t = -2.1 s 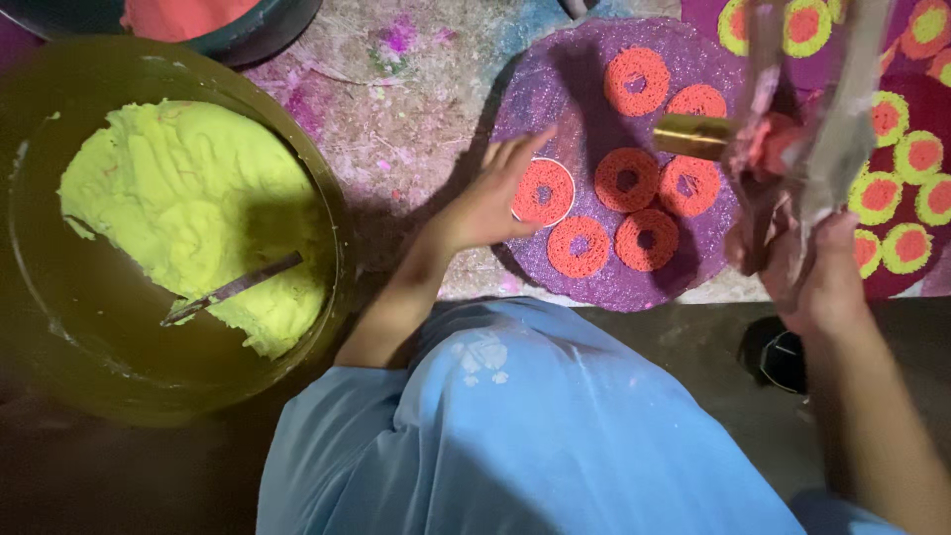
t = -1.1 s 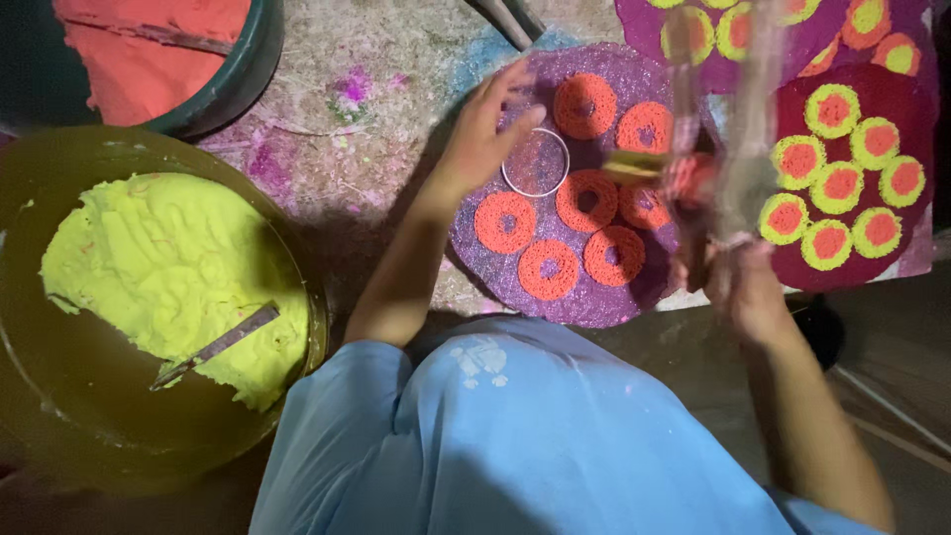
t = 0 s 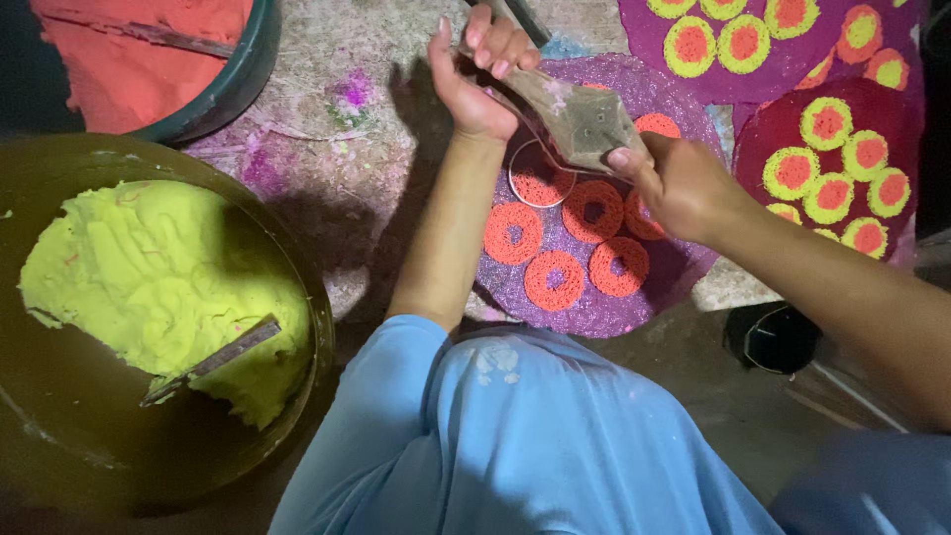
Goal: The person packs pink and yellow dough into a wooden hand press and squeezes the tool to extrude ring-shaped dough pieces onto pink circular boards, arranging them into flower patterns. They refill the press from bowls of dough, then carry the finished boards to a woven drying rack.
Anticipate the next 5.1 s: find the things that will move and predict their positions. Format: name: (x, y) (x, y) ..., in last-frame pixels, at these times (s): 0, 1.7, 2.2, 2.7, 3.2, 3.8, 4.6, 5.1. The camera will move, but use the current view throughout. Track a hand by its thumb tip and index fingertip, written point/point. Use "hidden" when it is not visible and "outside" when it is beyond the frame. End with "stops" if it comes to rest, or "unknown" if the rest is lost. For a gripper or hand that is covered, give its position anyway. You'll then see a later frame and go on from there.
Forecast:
wooden dough press with brass nozzle and pink dough: (582, 125) (663, 120) (371, 52) stops
wooden dough press with brass nozzle and yellow dough: (520, 18) (520, 18) (520, 18) outside (611, 218) (635, 207) (686, 141) outside
thin white ring mold: (541, 174) (390, 168) (367, 247) stops
left hand: (442, 24)/(472, 48) (423, 182)/(344, 122) (395, 260)/(333, 217) (427, 241)/(391, 199) (444, 12)/(480, 10) (458, 9)/(479, 48) (524, 148)/(509, 81) (524, 447)/(557, 397)
right hand: (617, 154)/(629, 166) (641, 199)/(649, 188) (391, 91)/(425, 61) outside (638, 160)/(633, 204) (628, 148)/(635, 164) (663, 117)/(647, 132) (619, 456)/(601, 349)

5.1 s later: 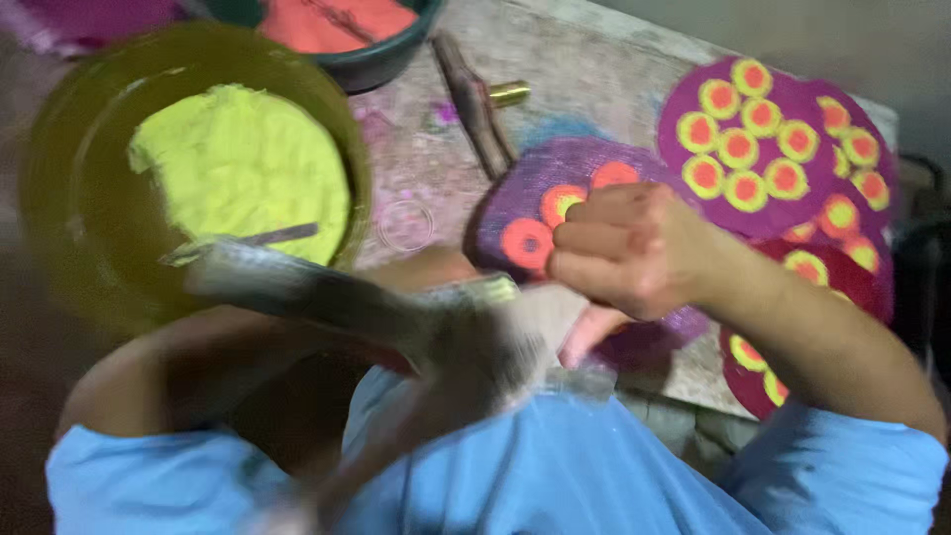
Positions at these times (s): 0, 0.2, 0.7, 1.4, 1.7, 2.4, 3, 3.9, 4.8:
wooden dough press with brass nozzle and yellow dough: (475, 342) (392, 399) (160, 246) (114, 199) (100, 197) (138, 141) (176, 199) (132, 145) (70, 118)
flat knife smeared with yellow dough: (260, 239) (260, 239) (256, 226) (250, 208) (106, 127) (244, 137) (179, 125) (134, 123) (213, 172)
left hand: (487, 335)/(527, 300) (387, 361)/(407, 336) (92, 263)/(151, 250) (122, 239)/(127, 231) (99, 243)/(107, 223) (159, 178)/(178, 177) (166, 232)/(175, 167) (147, 153)/(31, 72) (83, 108)/outside
right hand: (558, 357)/(571, 269) (449, 393)/(468, 339) (282, 179)/(248, 158) (306, 216)/(313, 209) (233, 154)/(192, 119) (295, 172)/(279, 144) (303, 116)/(284, 94) (211, 178)/(204, 146) (234, 227)/(228, 201)

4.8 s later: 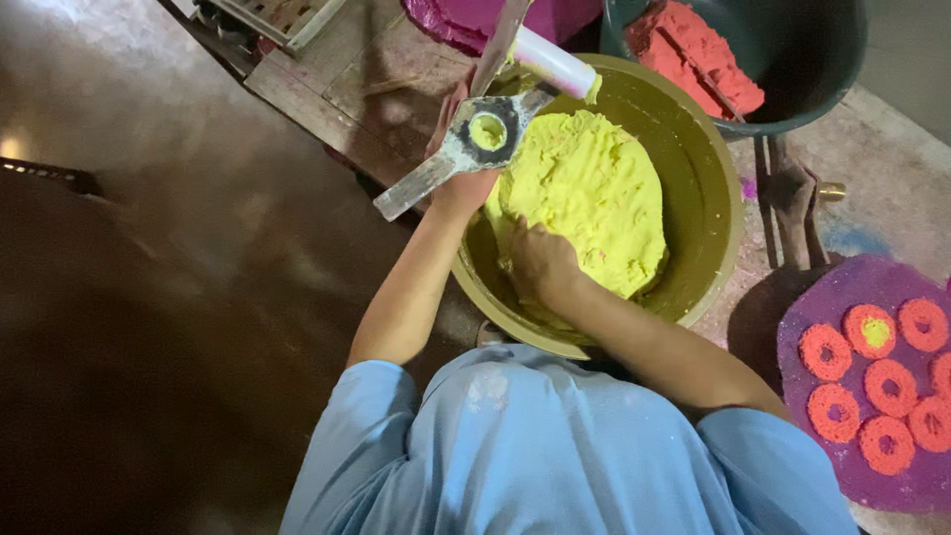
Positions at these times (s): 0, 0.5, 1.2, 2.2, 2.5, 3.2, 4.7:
wooden dough press with brass nozzle and yellow dough: (484, 134) (507, 165) (495, 179) (551, 200) (493, 185) (718, 310) outside
flat knife smeared with yellow dough: (609, 225) (623, 252) (592, 203) (576, 209) (571, 211) (487, 251) (487, 251)
left hand: (507, 132)/(471, 83) (522, 179)/(501, 103) (530, 207)/(518, 165) (555, 211)/(558, 158) (507, 200)/(504, 174) (656, 282)/(680, 290) (889, 279)/(920, 279)
right hand: (527, 253)/(525, 225) (659, 279)/(628, 266) (673, 260)/(654, 222) (620, 232)/(613, 223) (676, 258)/(664, 238) outside outside/(912, 479)

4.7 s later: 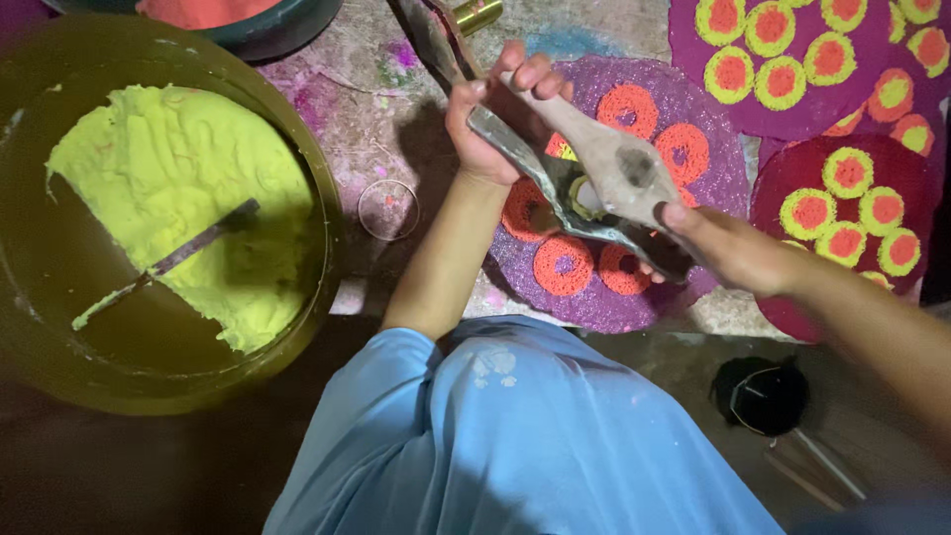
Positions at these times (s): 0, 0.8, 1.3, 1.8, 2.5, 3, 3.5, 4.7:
wooden dough press with brass nozzle and yellow dough: (617, 178) (632, 238) (634, 266) (709, 222) (682, 199) (708, 268) (716, 247) (766, 144)
left hand: (477, 87)/(509, 67) (510, 128)/(550, 110) (534, 148)/(559, 158) (611, 97)/(645, 94) (614, 70)/(632, 82) (639, 143)/(652, 158) (642, 104)/(682, 130) outside/(711, 25)
right hand: (675, 207)/(645, 257) (689, 268)/(635, 298) (677, 300)/(656, 338) (757, 265)/(699, 296) (713, 238)/(690, 261) (737, 310)/(715, 326) (741, 290)/(704, 309) (797, 186)/(776, 211)

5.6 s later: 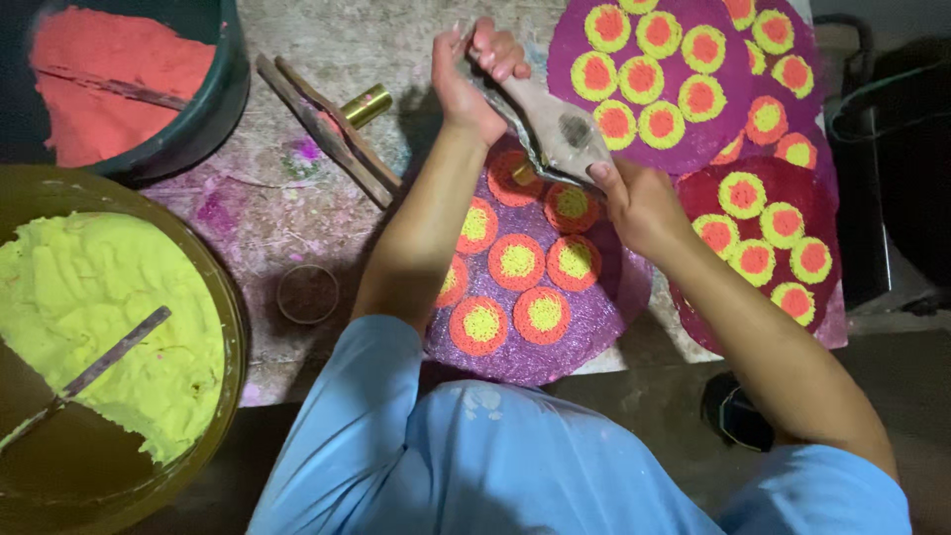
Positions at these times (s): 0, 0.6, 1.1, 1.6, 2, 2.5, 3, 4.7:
wooden dough press with brass nozzle and yellow dough: (560, 137) (515, 110) (445, 43) (457, 72) stops
left hand: (454, 20)/(474, 47) outside/(433, 9) (320, 352)/(326, 344) (391, 377)/(393, 365) (466, 408)/(473, 404) (631, 345)/(633, 326) (594, 312)/(590, 295) (799, 410)/(762, 404)
right hand: (599, 167)/(604, 182) (554, 139)/(558, 152) (472, 55)/(496, 35) (513, 96)/(515, 45) (705, 389)/(697, 371) (940, 391)/(922, 374) outside outside

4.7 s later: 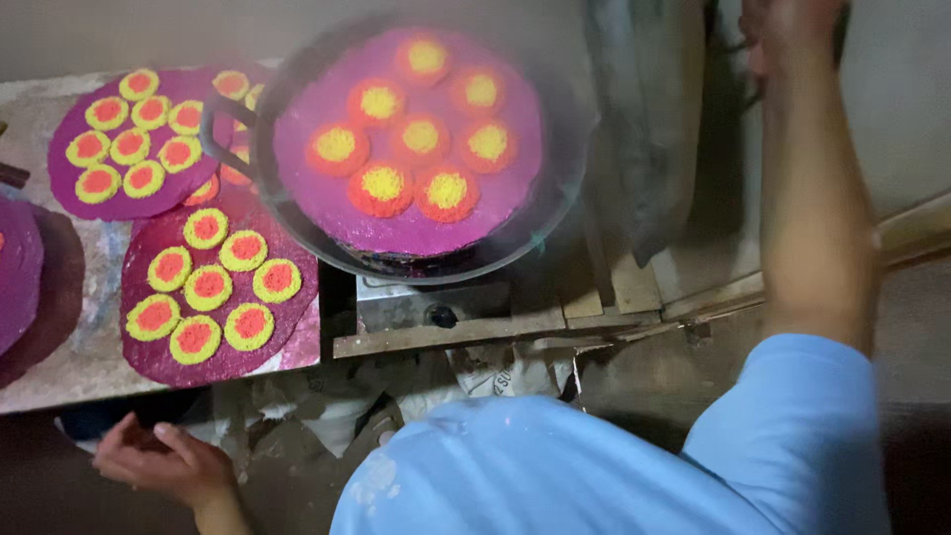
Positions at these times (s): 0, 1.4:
domed metal pot lid: (661, 126) (607, 147)
left hand: (165, 424)/(140, 423) (227, 182)/(253, 179)
right hand: outside/(760, 7) (664, 280)/(654, 249)

